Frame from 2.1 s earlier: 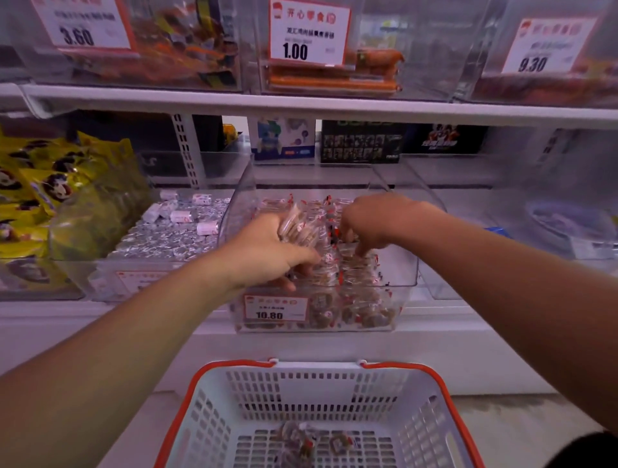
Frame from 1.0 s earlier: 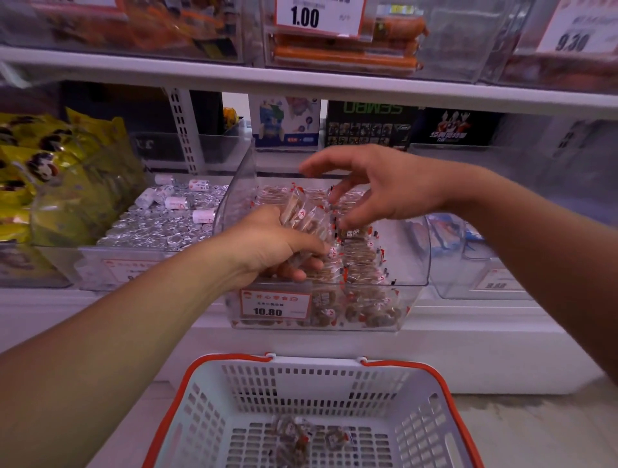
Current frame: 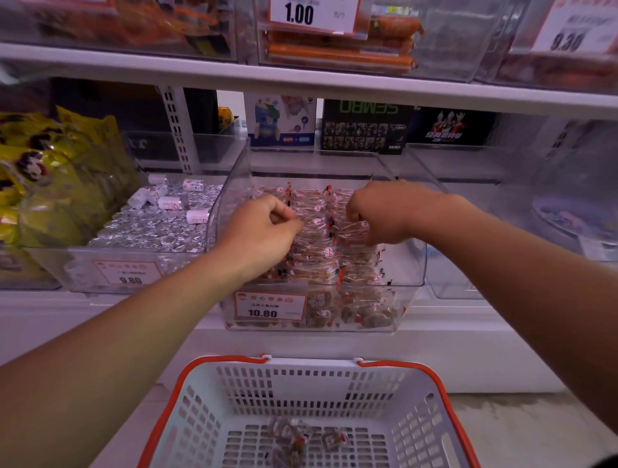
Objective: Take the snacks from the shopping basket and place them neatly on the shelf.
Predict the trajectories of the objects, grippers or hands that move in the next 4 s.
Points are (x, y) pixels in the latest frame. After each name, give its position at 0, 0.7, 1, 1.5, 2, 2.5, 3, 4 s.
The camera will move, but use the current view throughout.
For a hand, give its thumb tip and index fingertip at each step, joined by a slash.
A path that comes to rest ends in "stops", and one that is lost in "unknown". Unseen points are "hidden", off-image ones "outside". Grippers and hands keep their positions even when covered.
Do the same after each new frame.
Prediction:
stack of clear-wrapped brown snacks: (351, 228) (352, 231) (356, 242) hidden hidden hidden hidden hidden
single clear-wrapped brown snack: (333, 440) (333, 440) (333, 440) (333, 440) (333, 440) (333, 440) (333, 458) outside
left hand: (301, 218)/(299, 220) (309, 243)/(301, 224) (309, 243)/(302, 226) (298, 315)/(275, 333) outside outside outside outside
right hand: (364, 240)/(356, 220) (366, 221)/(364, 213) (355, 228)/(360, 226) (332, 300)/(346, 300) outside outside (340, 465)/(342, 452) outside

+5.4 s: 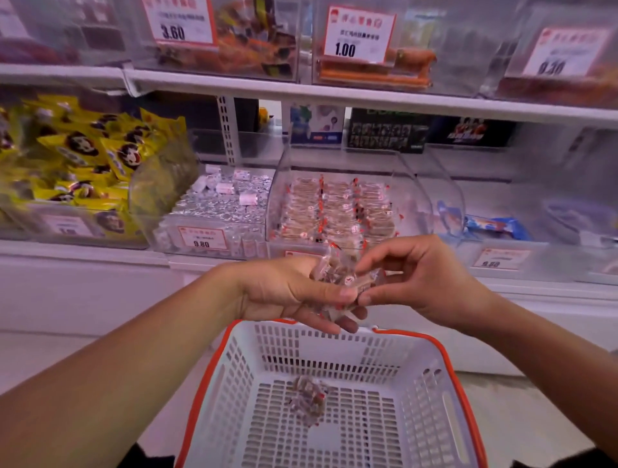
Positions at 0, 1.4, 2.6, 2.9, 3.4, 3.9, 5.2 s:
bunch of clear-wrapped brown snacks: (308, 399) (308, 399) (308, 399) (308, 399) (308, 399) (308, 399) (300, 422)
small handful of clear-wrapped snacks: (336, 280) (380, 221) (382, 233) (381, 235) (377, 225) hidden hidden
left hand: (356, 300)/(366, 295) (340, 228)/(338, 216) (337, 229)/(334, 220) (336, 230)/(333, 226) (330, 266)/(313, 277) (286, 421)/(281, 401) (296, 397)/(300, 415)
right hand: (361, 303)/(359, 274) (377, 233)/(388, 210) (384, 230)/(383, 217) (380, 228)/(369, 218) (343, 257)/(351, 265) (352, 449)/(343, 407) (302, 442)/(299, 415)

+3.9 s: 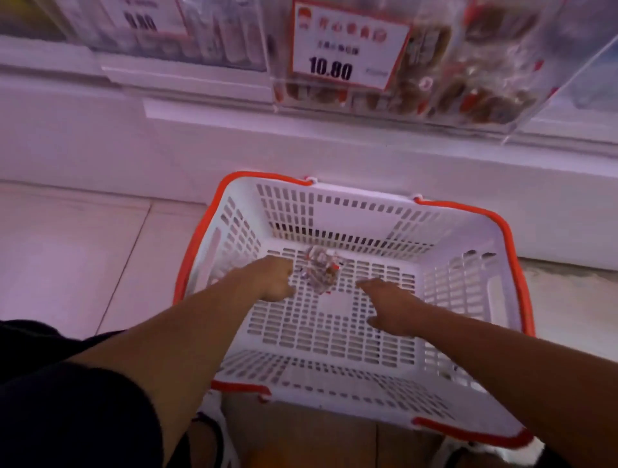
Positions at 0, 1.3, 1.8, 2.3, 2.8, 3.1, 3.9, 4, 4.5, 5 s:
bunch of clear-wrapped brown snacks: (320, 268) (311, 291) (343, 270) (401, 192) (397, 223) (391, 211) (364, 238) (366, 237) (369, 229) (397, 201)
left hand: (295, 289)/(290, 269) (307, 266)/(311, 283) (331, 250)/(325, 262) (384, 154)/(407, 144) (400, 173)/(404, 206) (391, 151)/(396, 187) (359, 177)/(375, 199) (361, 171)/(377, 204) (364, 159)/(390, 240) (382, 195)/(410, 224)
right hand: (366, 319)/(359, 279) (312, 307)/(310, 283) (369, 302)/(354, 274) (453, 203)/(441, 141) (415, 236)/(409, 180) (401, 217)/(394, 173) (354, 252)/(346, 220) (353, 253)/(347, 220) (370, 244)/(369, 203) (434, 202)/(424, 138)

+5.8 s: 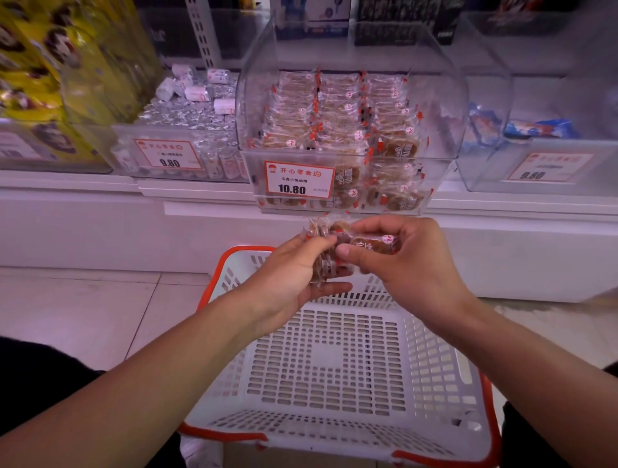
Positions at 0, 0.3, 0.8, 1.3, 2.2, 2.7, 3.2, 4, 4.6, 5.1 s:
bunch of clear-wrapped brown snacks: (338, 251) (330, 249) (322, 252) (325, 279) (350, 235) (413, 100) (396, 128) hidden hidden (381, 111)
left hand: (333, 234)/(349, 238) (338, 226)/(354, 245) (338, 229)/(356, 241) (354, 291)/(367, 283) (328, 184)/(358, 227) (323, 157)/(329, 136) (318, 163)/(323, 150) (311, 153)/(311, 139) (312, 151)/(301, 151) (314, 156)/(303, 148)
right hand: (341, 248)/(347, 232) (360, 223)/(349, 225) (339, 264)/(335, 211) (346, 284)/(318, 233) (352, 263)/(350, 218) (407, 121)/(417, 92) (397, 161)/(375, 135) (323, 113)/(332, 130) (311, 108)/(319, 101) (361, 178)/(361, 154)

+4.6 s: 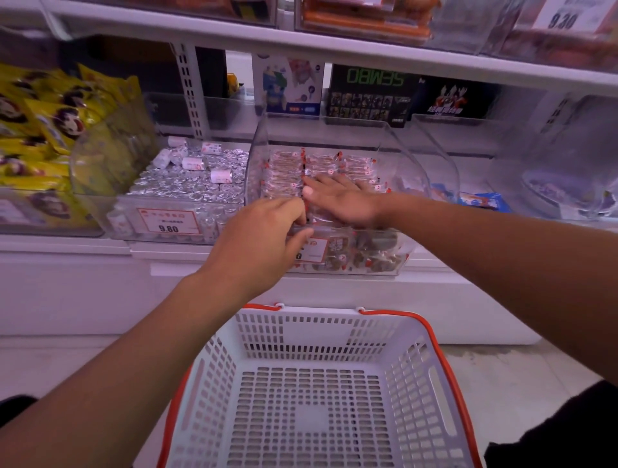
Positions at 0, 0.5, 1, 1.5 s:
left hand: (311, 226)/(301, 226) (312, 230)/(302, 223) (312, 241)/(300, 229) (306, 229)/(296, 219)
right hand: (305, 187)/(307, 177) (354, 249)/(351, 228) (309, 198)/(345, 214) (387, 237)/(381, 224)

